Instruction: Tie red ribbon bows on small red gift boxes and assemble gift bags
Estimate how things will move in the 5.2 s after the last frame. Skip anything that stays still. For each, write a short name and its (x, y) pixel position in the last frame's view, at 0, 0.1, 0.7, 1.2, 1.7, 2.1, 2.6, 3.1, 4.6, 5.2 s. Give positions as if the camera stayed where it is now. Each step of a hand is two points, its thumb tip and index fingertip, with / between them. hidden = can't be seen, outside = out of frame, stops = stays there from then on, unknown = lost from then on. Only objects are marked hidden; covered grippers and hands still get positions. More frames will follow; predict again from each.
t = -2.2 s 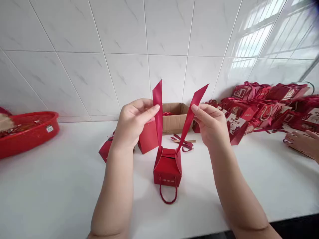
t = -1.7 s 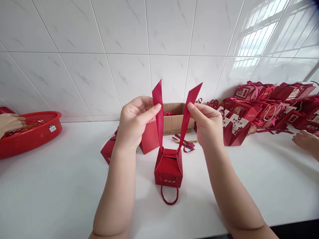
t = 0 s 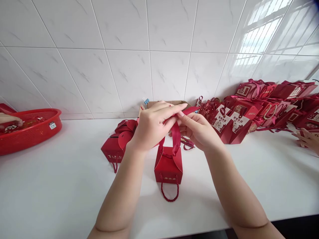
small red gift box with rope handle: (168, 167) (168, 167) (168, 167) (171, 166) (169, 166) (168, 166) (169, 166) (169, 162) (173, 150) (174, 150)
red satin ribbon: (175, 133) (174, 126) (182, 126) (180, 123) (178, 128) (178, 126) (173, 134) (171, 134) (172, 139) (174, 138)
left hand: (175, 114)/(189, 108) (178, 115)/(186, 106) (177, 127)/(175, 128) (173, 109)/(170, 125) (183, 111)/(183, 126) (180, 120)/(174, 130) (150, 126)/(145, 131) (145, 118)/(143, 124) (136, 134)/(129, 129) (167, 145)/(167, 140)
right hand: (179, 112)/(176, 129) (182, 110)/(174, 125) (186, 106)/(175, 117) (182, 117)/(176, 122) (181, 124)/(175, 133) (183, 126)/(175, 133) (195, 135)/(198, 145) (193, 135)/(204, 145) (205, 132)/(211, 137) (182, 138)/(178, 138)

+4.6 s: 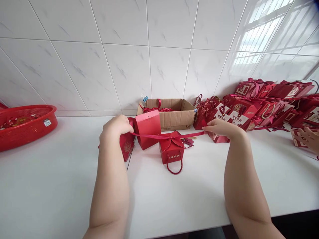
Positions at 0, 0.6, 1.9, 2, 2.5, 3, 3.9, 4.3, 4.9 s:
red satin ribbon: (170, 137) (173, 137) (171, 140) (171, 140) (173, 140) (176, 135) stops
left hand: (134, 132)/(126, 127) (165, 143)/(165, 138) (163, 144)/(160, 144) (163, 145)/(160, 144) (164, 145)/(161, 144) (171, 145)/(168, 137) (175, 133)/(175, 134) (175, 133)/(177, 133) (180, 138)/(179, 135)
right hand: (204, 131)/(210, 135) (180, 136)/(177, 136) (178, 141)/(185, 141) (178, 142)/(185, 141) (184, 143)/(192, 145) (182, 134)/(182, 141) (178, 140)/(179, 142) (174, 139)/(177, 140) (178, 139)/(179, 135)

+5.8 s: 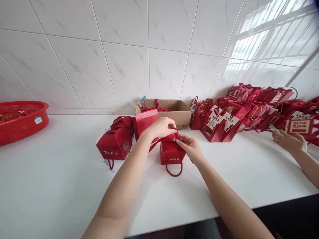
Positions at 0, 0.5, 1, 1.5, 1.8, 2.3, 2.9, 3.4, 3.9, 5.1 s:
left hand: (176, 131)/(175, 132) (175, 138)/(173, 132) (168, 141)/(162, 141) (190, 136)/(182, 143) (180, 117)/(176, 121) (177, 144)/(172, 139) (176, 140)/(174, 132) (176, 141)/(174, 132) (176, 138)/(174, 131) (179, 134)/(177, 130)
right hand: (176, 139)/(174, 135) (177, 138)/(174, 138) (178, 138)/(176, 140) (176, 144)/(175, 150) (175, 141)/(174, 148) (175, 140)/(174, 145) (178, 138)/(184, 137) (178, 139)/(178, 138) (176, 140)/(177, 140) (182, 134)/(179, 138)

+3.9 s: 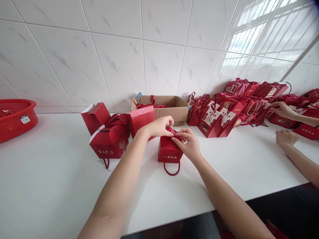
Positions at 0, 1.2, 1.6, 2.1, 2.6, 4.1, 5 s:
red satin ribbon: (172, 131) (177, 132) (177, 133) (176, 134) (175, 134) (169, 139) (168, 139)
left hand: (173, 135)/(171, 127) (176, 130)/(174, 126) (176, 133)/(175, 135) (172, 134)/(171, 135) (175, 136)/(174, 134) (168, 138)/(171, 135) (166, 139)/(171, 136)
right hand: (173, 137)/(174, 137) (179, 131)/(176, 135) (179, 131)/(175, 135) (175, 134)/(174, 136) (176, 133)/(174, 135) (174, 141)/(171, 134) (175, 138)/(170, 136)

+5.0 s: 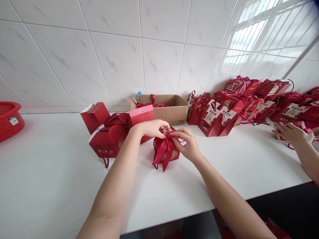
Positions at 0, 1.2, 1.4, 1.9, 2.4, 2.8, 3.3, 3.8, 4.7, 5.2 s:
small red gift box with rope handle: (167, 148) (167, 149) (167, 149) (167, 149) (167, 148) (166, 149) (167, 148) (168, 151) (169, 158) (170, 161)
red satin ribbon: (167, 139) (168, 138) (168, 138) (166, 139) (166, 139) (166, 137) (166, 138) (167, 140) (166, 148) (165, 150)
left hand: (165, 139)/(170, 135) (164, 141)/(168, 138) (166, 139)/(168, 138) (165, 139)/(170, 135) (166, 135)/(170, 132) (165, 136)/(167, 137) (164, 134)/(165, 136) (169, 136)/(166, 139) (165, 143)/(162, 147) (165, 145)/(162, 149)
right hand: (175, 137)/(170, 136) (175, 137)/(174, 133) (174, 137)/(172, 135) (176, 138)/(167, 139) (180, 141)/(166, 141) (176, 139)/(167, 134) (179, 141)/(167, 139) (179, 140)/(170, 134) (168, 145)/(173, 145) (170, 147)/(183, 147)

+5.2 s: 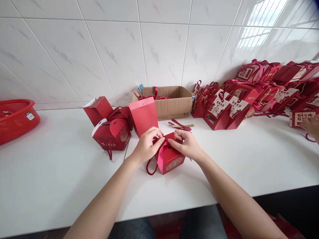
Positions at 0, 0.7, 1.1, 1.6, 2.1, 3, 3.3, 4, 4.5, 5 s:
small red gift box with rope handle: (170, 155) (169, 156) (170, 156) (171, 156) (171, 155) (170, 160) (172, 165) (173, 167) (173, 164) (173, 162)
red satin ribbon: (165, 143) (166, 147) (167, 146) (170, 145) (171, 146) (169, 148) (173, 155) (173, 152) stops
left hand: (164, 138)/(162, 142) (162, 142)/(160, 145) (162, 140)/(158, 144) (161, 142)/(163, 142) (168, 145)/(166, 146) (169, 140)/(160, 151) (169, 149)/(165, 158) (168, 154)/(169, 151) (166, 150)/(172, 140) (166, 144)/(169, 139)
right hand: (170, 141)/(183, 140) (170, 143)/(184, 142) (170, 144)/(184, 142) (181, 138)/(176, 133) (179, 141)/(176, 136) (178, 145)/(175, 139) (182, 147)/(180, 141) (188, 147)/(186, 144) (184, 141)/(182, 141) (184, 140)/(183, 141)

